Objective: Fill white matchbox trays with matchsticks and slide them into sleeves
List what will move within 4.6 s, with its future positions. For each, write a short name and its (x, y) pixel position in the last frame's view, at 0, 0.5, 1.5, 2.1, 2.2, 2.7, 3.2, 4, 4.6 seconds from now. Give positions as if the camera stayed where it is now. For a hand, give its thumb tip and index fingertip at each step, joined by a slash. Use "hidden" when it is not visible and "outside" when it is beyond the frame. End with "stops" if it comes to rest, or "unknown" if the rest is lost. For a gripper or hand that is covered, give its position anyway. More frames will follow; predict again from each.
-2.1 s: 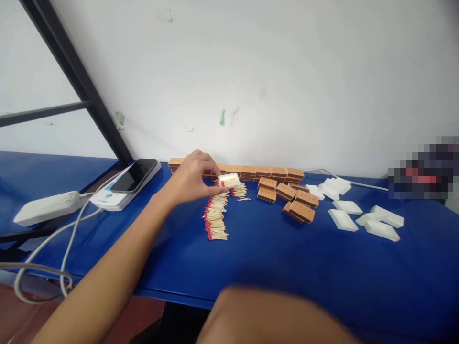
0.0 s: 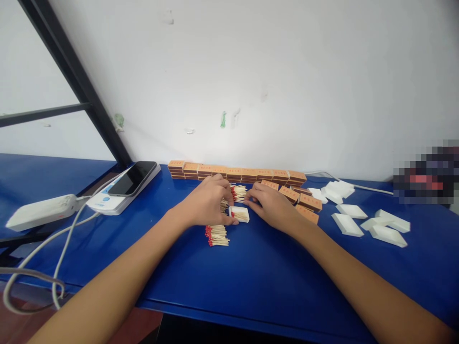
white matchbox tray: (240, 214) (239, 211) (239, 212) (240, 214) (240, 216) (242, 223) (243, 227) (242, 220) (243, 222)
red-tipped matchstick: hidden hidden (248, 201) (240, 212) hidden hidden hidden hidden hidden
left hand: (236, 225)/(232, 210) (237, 222)/(232, 207) (236, 223)/(231, 208) (238, 228)/(232, 210) (239, 230)/(232, 212) (240, 237)/(235, 218) (240, 240)/(236, 222) (241, 235)/(235, 216) (240, 235)/(235, 218)
right hand: (246, 200)/(248, 203) (248, 205)/(250, 210) (258, 200)/(258, 205) (247, 211)/(249, 214) (247, 208)/(250, 211) (253, 204)/(254, 209) (247, 208)/(243, 209) (248, 210)/(248, 214) (246, 203)/(248, 206)

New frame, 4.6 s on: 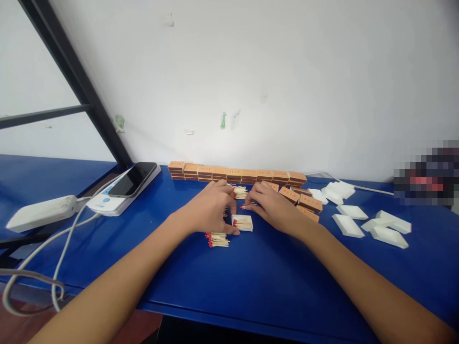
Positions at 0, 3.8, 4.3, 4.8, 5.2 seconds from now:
red-tipped matchstick: hidden (244, 204) (240, 219) hidden hidden
right hand: (245, 204)/(248, 207) (248, 202)/(249, 207) (245, 214)/(249, 222) (248, 201)/(245, 202) (246, 201)/(245, 200)

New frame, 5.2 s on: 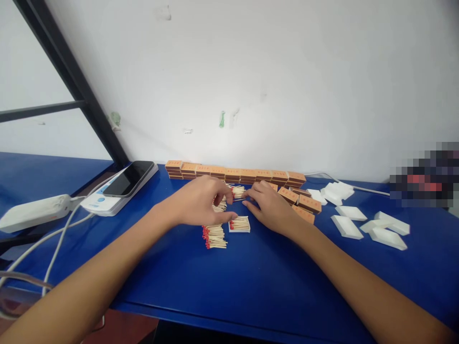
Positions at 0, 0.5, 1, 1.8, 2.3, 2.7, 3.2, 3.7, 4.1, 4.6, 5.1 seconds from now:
white matchbox tray: (239, 225) (239, 224) (239, 223) (238, 222) (238, 222) (238, 222) (238, 222) (237, 221) (238, 215) stops
red-tipped matchstick: (240, 201) (242, 203) (239, 217) hidden hidden hidden hidden hidden hidden hidden hidden
left hand: (236, 216)/(230, 207) (235, 239)/(231, 218) (234, 234)/(231, 220) (233, 233)/(230, 220) (233, 233)/(229, 219) (232, 233)/(229, 219) (232, 233)/(228, 219) (231, 233)/(228, 219) (234, 225)/(229, 212) stops
right hand: (244, 201)/(243, 201) (249, 202)/(250, 207) (246, 212)/(248, 217) (247, 200)/(243, 201) (246, 199)/(241, 198) (245, 199)/(241, 198) (243, 201)/(241, 204) (243, 202)/(247, 206) (244, 204)/(247, 209) (240, 208)/(243, 212) (240, 208)/(242, 212)

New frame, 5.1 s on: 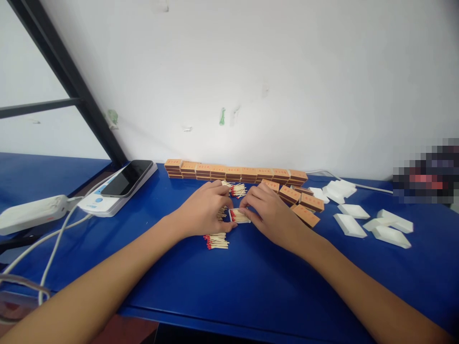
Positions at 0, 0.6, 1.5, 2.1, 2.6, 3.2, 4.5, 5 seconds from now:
right hand: (242, 207)/(243, 211) (246, 197)/(247, 201) (248, 209)/(251, 215) (250, 203)/(251, 206) (248, 202)/(249, 205) (246, 213)/(248, 219) stops

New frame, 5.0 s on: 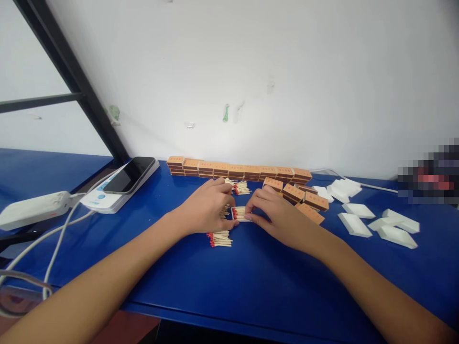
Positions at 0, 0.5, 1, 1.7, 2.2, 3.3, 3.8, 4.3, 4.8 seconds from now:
white matchbox tray: (242, 214) (244, 216) (245, 217) (244, 218) (245, 210) (249, 206) (248, 204) (241, 208) (246, 200)
orange matchbox sleeve: (311, 213) (311, 213) (311, 213) (311, 213) (309, 212) (274, 206) (273, 204) (259, 207) (267, 197)
left hand: (238, 223)/(234, 210) (239, 226)/(234, 212) (239, 228)/(235, 214) (240, 228)/(234, 216) (242, 220)/(236, 208) (244, 215)/(242, 203) (243, 214)/(243, 200) (249, 227)/(247, 204) (254, 202)/(253, 199)
right hand: (250, 212)/(251, 217) (247, 209)/(249, 213) (247, 210)/(248, 213) (285, 184)/(288, 186) (301, 220)/(319, 211) (270, 216)/(263, 202) (267, 215)/(261, 197) (254, 220)/(248, 202) (259, 214)/(257, 189)

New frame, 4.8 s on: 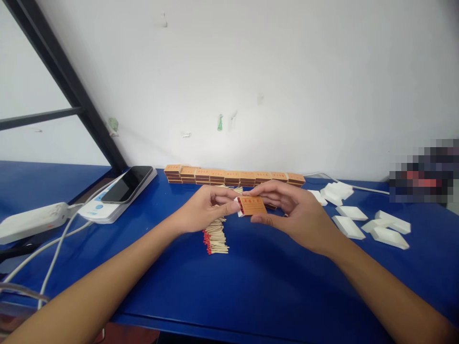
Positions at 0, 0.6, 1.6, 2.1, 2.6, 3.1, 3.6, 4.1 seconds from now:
orange matchbox sleeve: (253, 205) (251, 204) (250, 202) (247, 199) (197, 159) (182, 168) (186, 167) (190, 166)
left hand: (247, 208)/(248, 205) (243, 200)/(247, 210) (241, 196)/(253, 190) (238, 191)/(256, 198) (165, 143)/(166, 142) (164, 152)/(163, 160) (209, 172)/(207, 165) (228, 194)/(227, 193)
right hand: (251, 220)/(250, 195) (249, 215)/(250, 195) (247, 213)/(248, 189) (244, 211)/(248, 191) (197, 168)/(200, 154) (183, 178)/(186, 163) (275, 182)/(281, 185) (333, 219)/(367, 224)

